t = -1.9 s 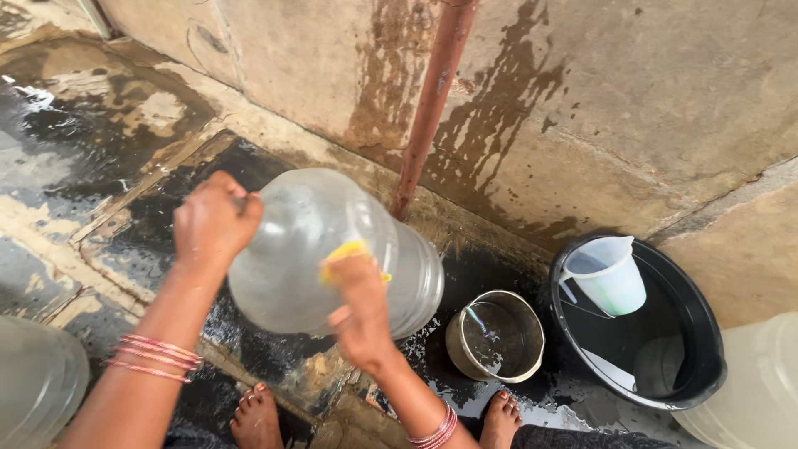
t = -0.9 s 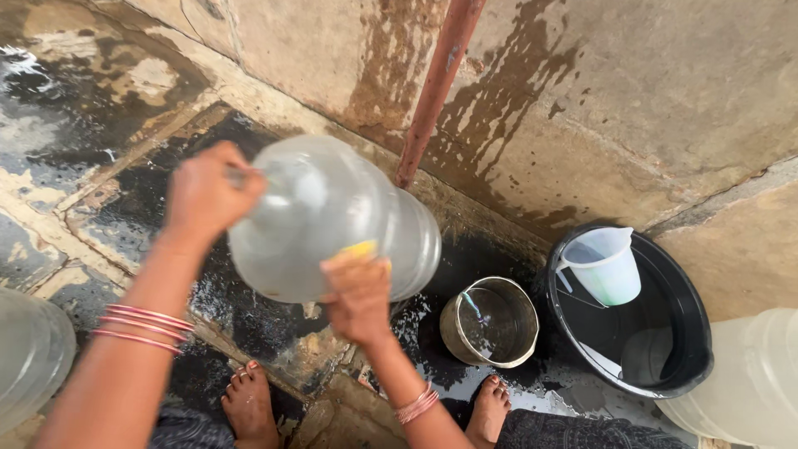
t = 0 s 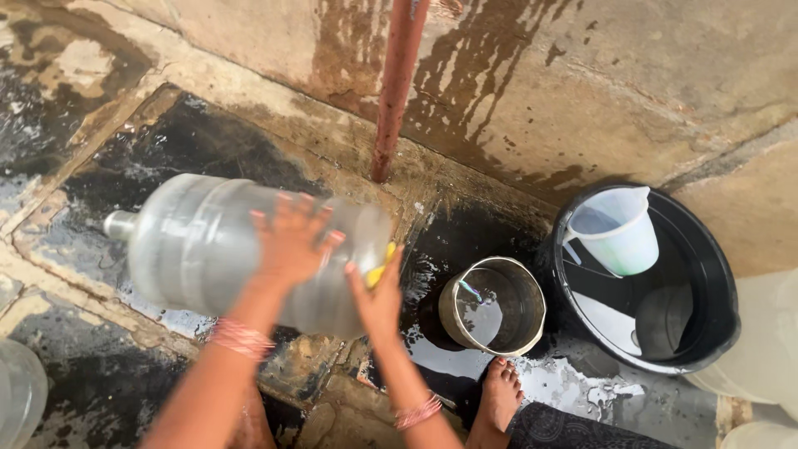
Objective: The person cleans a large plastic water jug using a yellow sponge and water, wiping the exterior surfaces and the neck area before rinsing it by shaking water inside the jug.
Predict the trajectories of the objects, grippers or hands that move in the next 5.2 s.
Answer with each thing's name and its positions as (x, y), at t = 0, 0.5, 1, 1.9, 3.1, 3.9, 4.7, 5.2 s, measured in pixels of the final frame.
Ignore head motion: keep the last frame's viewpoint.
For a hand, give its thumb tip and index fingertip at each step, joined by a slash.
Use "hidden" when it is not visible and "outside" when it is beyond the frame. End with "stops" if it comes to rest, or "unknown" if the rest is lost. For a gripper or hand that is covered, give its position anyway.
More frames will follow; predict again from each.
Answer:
large clear plastic water jug: (256, 254) (248, 235) (253, 234) (254, 229) (252, 231) (265, 242) (275, 281) (298, 280)
yellow sponge: (380, 266) (374, 218) (377, 252) (376, 268) (346, 271) (394, 273) (336, 250) (250, 280)
left hand: (338, 238)/(326, 209) (346, 218)/(341, 203) (346, 214)/(338, 201) (346, 207)/(338, 195) (334, 202)/(340, 193) (348, 194)/(354, 191) (239, 246)/(211, 220) (237, 237)/(231, 224)
right hand: (349, 269)/(402, 249) (385, 224)/(380, 208) (389, 255)/(366, 259) (386, 277)/(372, 263) (347, 299)/(342, 272) (391, 289)/(398, 274) (325, 284)/(333, 243) (232, 321)/(245, 278)

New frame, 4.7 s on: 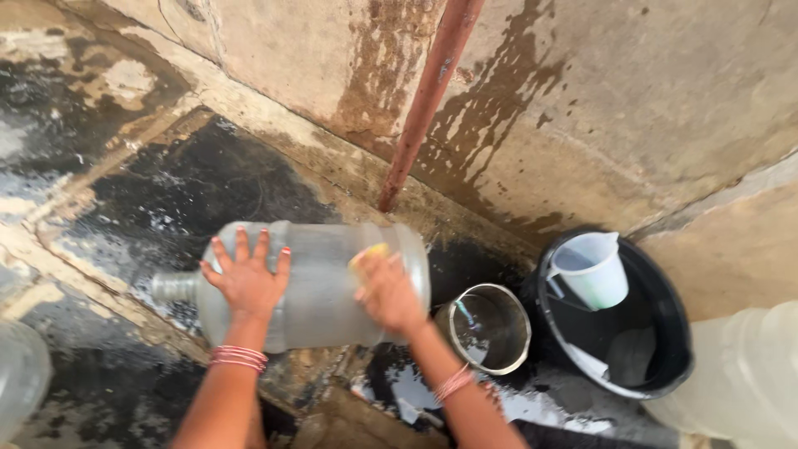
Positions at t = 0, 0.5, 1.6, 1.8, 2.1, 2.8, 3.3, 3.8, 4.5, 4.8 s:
large clear plastic water jug: (312, 286) (330, 287) (331, 268) (344, 291) (347, 290) (362, 271) (352, 262) (348, 286) (357, 279) (356, 276)
yellow sponge: (369, 261) (295, 282) (441, 246) (443, 242) (356, 248) (314, 283) (460, 237) (403, 225) (373, 260) (358, 264)
left hand: (286, 253)/(262, 229) (283, 245)/(275, 234) (273, 279)/(225, 263) (280, 279)/(257, 247) (272, 265)/(258, 246) (283, 241)/(278, 229) (267, 270)/(249, 248) (273, 258)/(260, 237) (284, 241)/(276, 227) (277, 237)/(267, 227)
right hand: (359, 289)/(366, 255) (277, 318)/(289, 280) (426, 241)/(443, 237) (426, 235)/(452, 247) (334, 267)/(350, 243) (301, 324)/(308, 287) (462, 238)/(468, 233) (388, 249)/(400, 231) (355, 293)/(368, 266) (356, 292)/(360, 279)

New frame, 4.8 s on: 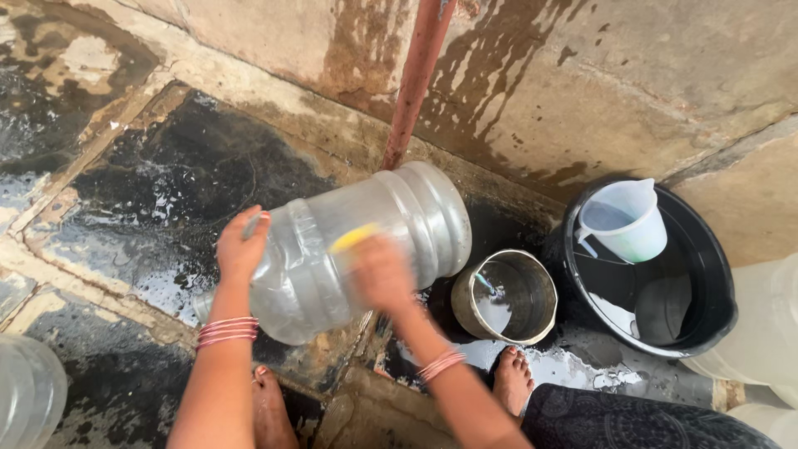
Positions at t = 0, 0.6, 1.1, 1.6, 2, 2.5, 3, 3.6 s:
large clear plastic water jug: (355, 252) (340, 257) (345, 249) (350, 245) (337, 237) (345, 258) (341, 251) (348, 242)
yellow sponge: (355, 239) (447, 193) (367, 223) (276, 268) (459, 202) (394, 206) (436, 224) (440, 233)
left hand: (266, 218)/(255, 208) (273, 247)/(239, 224) (259, 223)/(250, 217) (257, 219)/(250, 213) (246, 262)/(220, 248) (277, 232)/(247, 213) (278, 224)/(254, 209) (240, 231)/(217, 215)
right hand: (356, 270)/(360, 256) (432, 196)/(446, 203) (364, 250)/(374, 224) (260, 322)/(261, 274) (446, 206)/(466, 192) (374, 235)/(390, 210) (420, 247)/(436, 221) (428, 256)/(446, 228)

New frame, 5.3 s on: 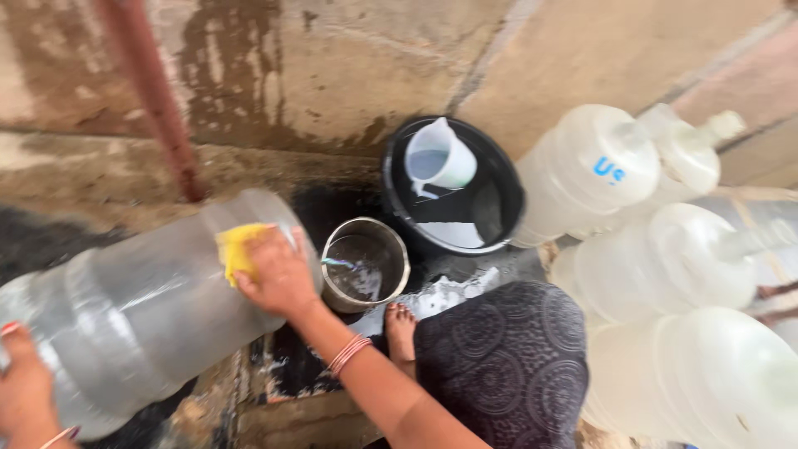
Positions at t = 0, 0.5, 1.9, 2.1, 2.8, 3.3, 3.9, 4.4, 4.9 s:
large clear plastic water jug: hidden (168, 307) (147, 304) (179, 323) (176, 310) (182, 306) (160, 312) (91, 358) (102, 346)
yellow sponge: (242, 251) (93, 326) (294, 214) (285, 204) (196, 253) (106, 320) (291, 219) (214, 236) (198, 220)
right hand: (233, 280)/(235, 245) (75, 395)/(65, 330) (260, 231)/(287, 209) (252, 212)/(295, 217) (195, 289)/(200, 255) (85, 387)/(93, 318) (284, 221)/(299, 225) (221, 267)/(218, 237) (206, 234)/(198, 214)

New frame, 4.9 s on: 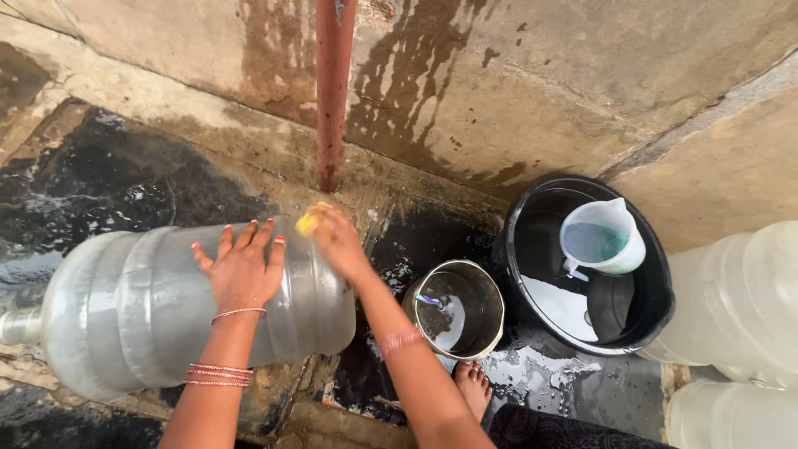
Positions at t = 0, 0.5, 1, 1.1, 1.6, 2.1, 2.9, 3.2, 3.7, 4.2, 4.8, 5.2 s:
large clear plastic water jug: (197, 309) (191, 311) (177, 336) (174, 340) (198, 330) (247, 312) (238, 294) (237, 300) (370, 193) (484, 148) (488, 191) (466, 175)
yellow sponge: (312, 221) (351, 294) (360, 327) (387, 328) (454, 337) stops
left hand: (276, 244)/(267, 222) (274, 252)/(264, 228) (271, 285)/(258, 254) (270, 289)/(256, 257) (304, 296)/(289, 264) (315, 289)/(312, 263) (115, 239)/(39, 242) unknown
right hand: (314, 236)/(314, 214) (353, 296)/(346, 293) (367, 307)/(363, 303) (389, 309)/(385, 304) (430, 286)/(439, 275) (364, 295)/(389, 275) (378, 290)/(396, 264) (388, 285)/(401, 263) (463, 244)/(435, 235) (475, 232)/(443, 222) (484, 201)/(463, 192) (469, 251)/(473, 243)

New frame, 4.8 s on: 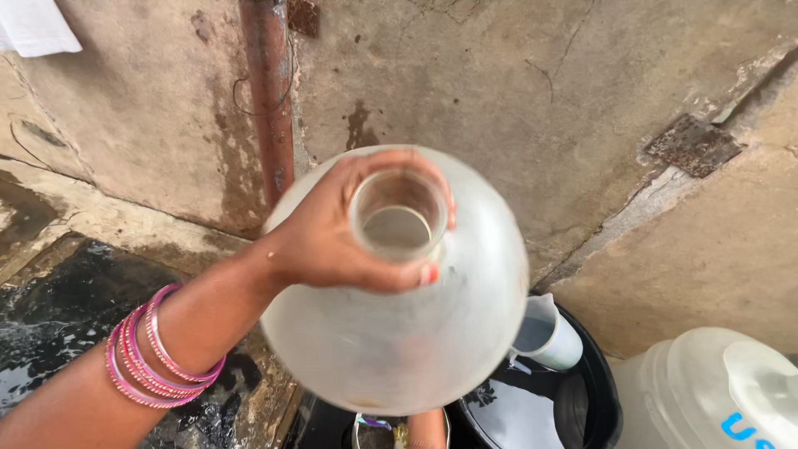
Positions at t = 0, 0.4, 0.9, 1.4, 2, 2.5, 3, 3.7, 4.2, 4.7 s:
large clear plastic water jug: (394, 284) (327, 276) (340, 280) (361, 300) (365, 303) (366, 292) stops
yellow sponge: (400, 435) (400, 435) (404, 426) (450, 329) (419, 259) (406, 268) (405, 262) (406, 260) (413, 238) (414, 229)
left hand: (424, 252)/(431, 198) (378, 192)/(361, 154) (379, 239)/(368, 214) (400, 256)/(386, 232) (415, 257)/(394, 236) (414, 254)/(394, 234) (416, 252)/(396, 230) (415, 252)/(396, 231) stops
right hand: (424, 292)/(411, 284) (423, 338)/(429, 331) (403, 424)/(413, 410) (478, 337)/(467, 317) (412, 262)/(425, 250) (405, 283)/(412, 260) (408, 278)/(411, 256) (410, 274)/(409, 253) (415, 246)/(418, 240) (409, 263)/(413, 239)

